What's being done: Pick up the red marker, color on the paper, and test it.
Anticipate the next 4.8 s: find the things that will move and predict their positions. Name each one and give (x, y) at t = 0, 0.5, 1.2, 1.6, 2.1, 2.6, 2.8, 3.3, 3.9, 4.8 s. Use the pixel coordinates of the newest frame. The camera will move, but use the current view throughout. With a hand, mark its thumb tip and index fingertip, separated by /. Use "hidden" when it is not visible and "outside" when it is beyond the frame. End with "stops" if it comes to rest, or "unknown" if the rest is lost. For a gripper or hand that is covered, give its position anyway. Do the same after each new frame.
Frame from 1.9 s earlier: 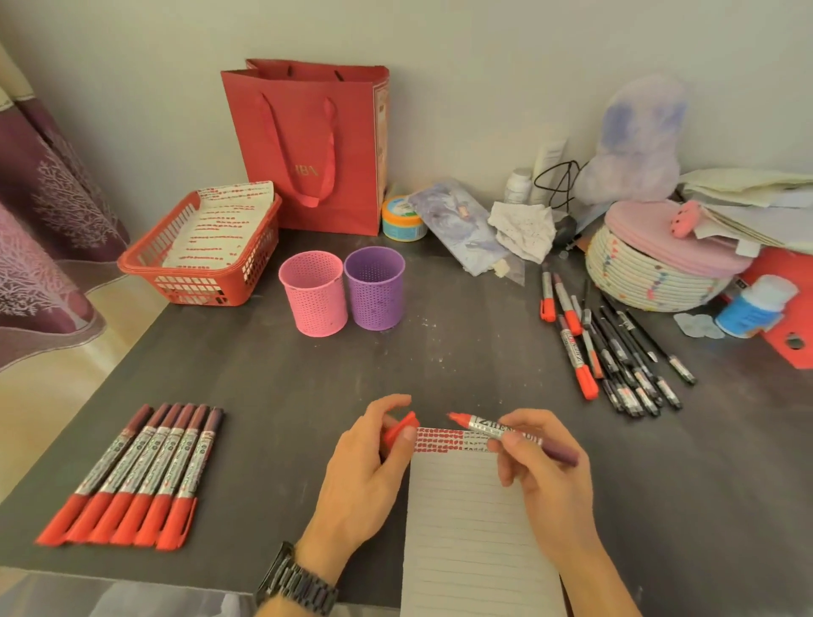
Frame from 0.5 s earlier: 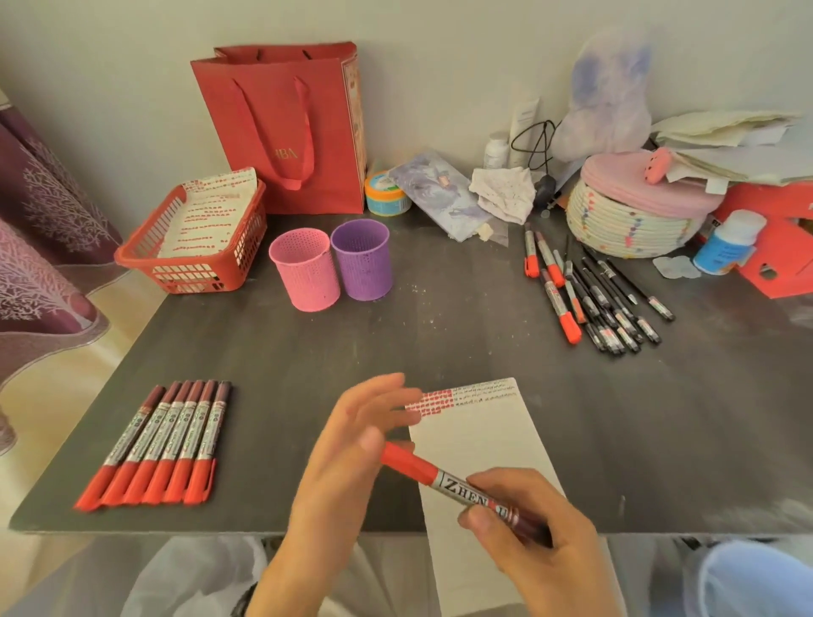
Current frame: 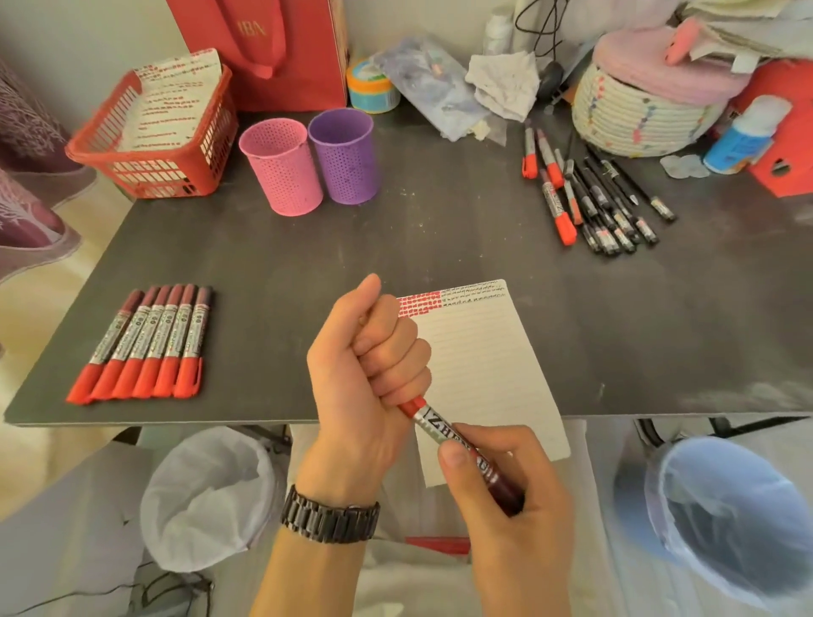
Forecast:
red marker: (447, 435) (398, 431) (336, 348) (270, 328) (222, 345) (226, 343) (225, 343) (217, 333) stops
red marker: (556, 210) (556, 210) (556, 210) (556, 210) (556, 210) (556, 210) (556, 210) (556, 210) (556, 210) (475, 244)
left hand: (378, 281)/(354, 353) (335, 259)/(304, 337) (287, 352)/(310, 344) (202, 355)/(223, 339) (174, 341)/(160, 303) (176, 342)/(170, 303) (181, 341)/(166, 304) (225, 315)/(229, 276) (559, 239)/(565, 209) (455, 263)/(459, 249)
right hand: (431, 449)/(445, 449) (396, 458)/(403, 446) (357, 341)/(360, 305) (270, 303)/(275, 260) (218, 318)/(224, 299) (218, 308)/(244, 273) (218, 308)/(241, 275) (330, 288)/(329, 262) (572, 294)/(568, 273) (570, 292)/(565, 277)

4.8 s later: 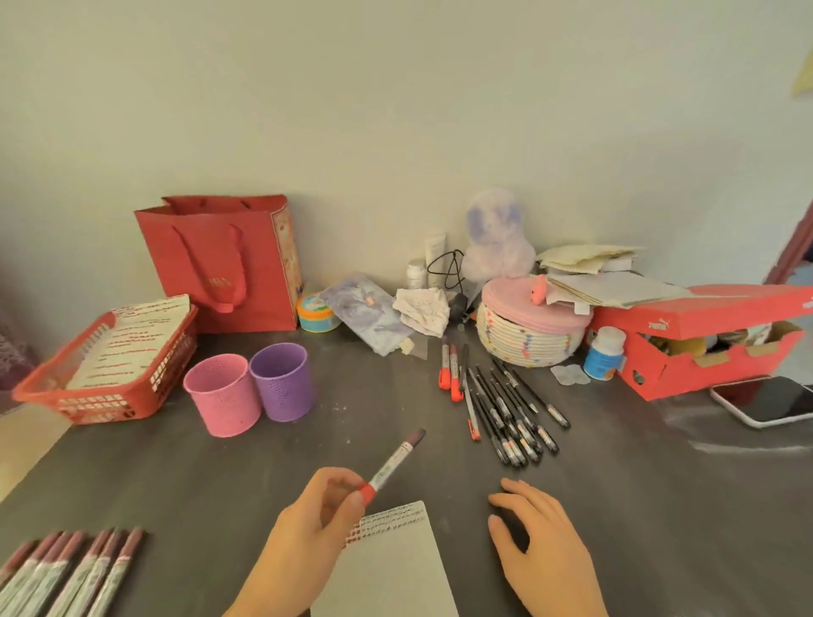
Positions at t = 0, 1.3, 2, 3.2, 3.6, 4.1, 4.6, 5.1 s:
red marker: (389, 468) outside (441, 504) (410, 514) (410, 515) (409, 515) (410, 516) (424, 502)
lined paper sheet: (387, 575) (387, 575) outside outside outside outside outside outside
left hand: (365, 498)/(366, 484) outside (342, 560)/(313, 554) (338, 567)/(320, 543) (337, 567)/(313, 551) (337, 564)/(318, 546) (340, 565)/(320, 541) (341, 562)/(325, 536)
right hand: (483, 513)/(477, 495) (417, 576)/outside (468, 464)/(406, 497) (370, 512)/(378, 533) (369, 511)/(379, 535) (369, 511)/(381, 535) (372, 512)/(380, 536) (380, 479)/(381, 497)

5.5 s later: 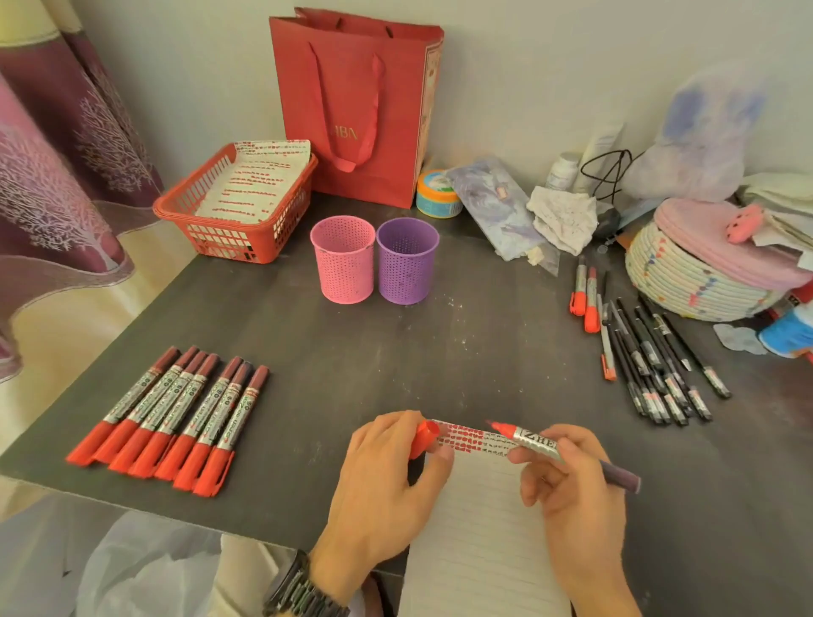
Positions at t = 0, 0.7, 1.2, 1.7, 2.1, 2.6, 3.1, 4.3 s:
red marker: (563, 455) (547, 463) (507, 466) (508, 449) (478, 416) (451, 448) (504, 558) (297, 440)
left hand: (443, 442)/(437, 444) (456, 453)/(454, 430) (457, 455)/(463, 431) (439, 433)/(445, 411) (410, 294)/(429, 314) (419, 278)/(387, 349) (497, 361)/(452, 440) (213, 484)/(232, 457)
right hand: (553, 439)/(542, 444) (547, 458)/(527, 454) (512, 462)/(497, 452) (504, 460)/(519, 452) (465, 445)/(478, 449) (438, 480)/(449, 459) (501, 563)/(499, 565) (300, 416)/(311, 373)

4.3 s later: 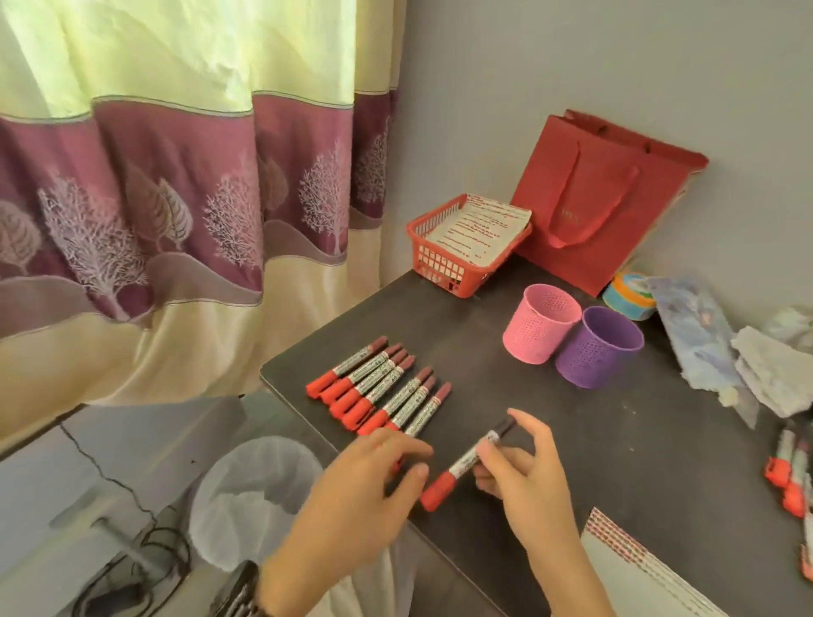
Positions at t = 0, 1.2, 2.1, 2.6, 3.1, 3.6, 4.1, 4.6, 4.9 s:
red marker: (469, 462) (435, 431) stops
red marker: (781, 455) (781, 455) (781, 455) (760, 453) (737, 467) (678, 524) outside outside outside
left hand: (424, 465)/(434, 450) (407, 428)/(415, 392) (735, 494)/(752, 471) (766, 491)/(756, 463) (741, 486)/(735, 484) (636, 491)/(670, 525) (657, 600)/outside outside outside
right hand: (477, 443)/(499, 411) (476, 433)/(488, 414) outside outside outside/(794, 615) outside outside outside outside

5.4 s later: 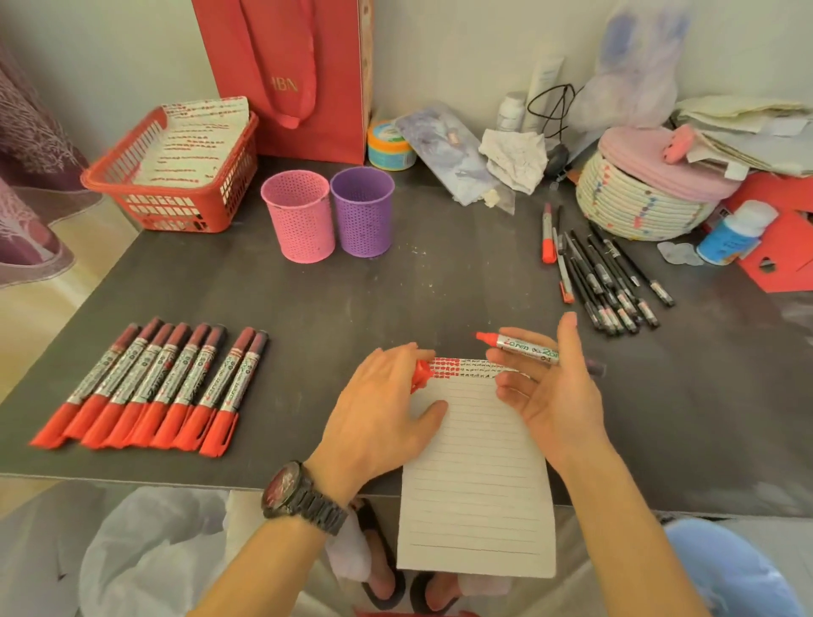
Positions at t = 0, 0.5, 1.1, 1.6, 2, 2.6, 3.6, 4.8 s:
red marker: (539, 352) (511, 350) (506, 352) (504, 354) (504, 354) (506, 353) (529, 349) (515, 371)
lined paper sheet: (478, 467) (482, 472) (481, 470) (481, 470) (479, 469) (480, 469) (475, 443) (477, 458)
left hand: (444, 400)/(431, 349) (442, 388)/(428, 364) (443, 389)/(425, 357) (441, 386)/(425, 357) (442, 386)/(426, 356) (442, 386)/(425, 355) (444, 389)/(431, 357) (427, 381)/(434, 378)
right hand: (567, 310)/(497, 331) (475, 332)/(487, 359) (472, 345)/(477, 361) (470, 345)/(477, 367) (471, 344)/(477, 366) (474, 345)/(480, 367) (518, 342)/(495, 328) (552, 340)/(509, 375)

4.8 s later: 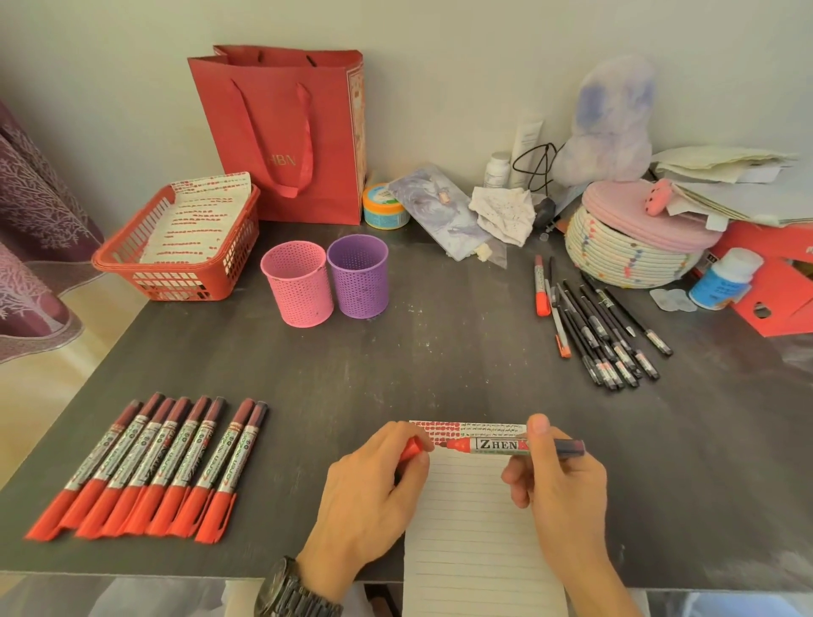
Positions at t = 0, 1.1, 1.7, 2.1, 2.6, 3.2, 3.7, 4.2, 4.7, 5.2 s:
red marker: (511, 447) (448, 496) (432, 521) (457, 602) (468, 615) (437, 551) (298, 481) (251, 471) (267, 464) (261, 467)
left hand: (424, 454)/(432, 449) (404, 487)/(399, 509) (358, 408)/(377, 424) (405, 436)/(370, 510) (402, 467)/(369, 545) (355, 568)/(359, 524) (239, 563)/(239, 525) (193, 545)/(208, 503) (210, 555)/(209, 504) (213, 555)/(208, 506)
right hand: (545, 414)/(507, 444) (451, 496)/(434, 502) (460, 539)/(424, 528) (473, 611)/outside outside (441, 538)/(443, 521) (298, 445)/(314, 408) (244, 438)/(263, 409) (258, 427)/(278, 404) (258, 427)/(282, 401)

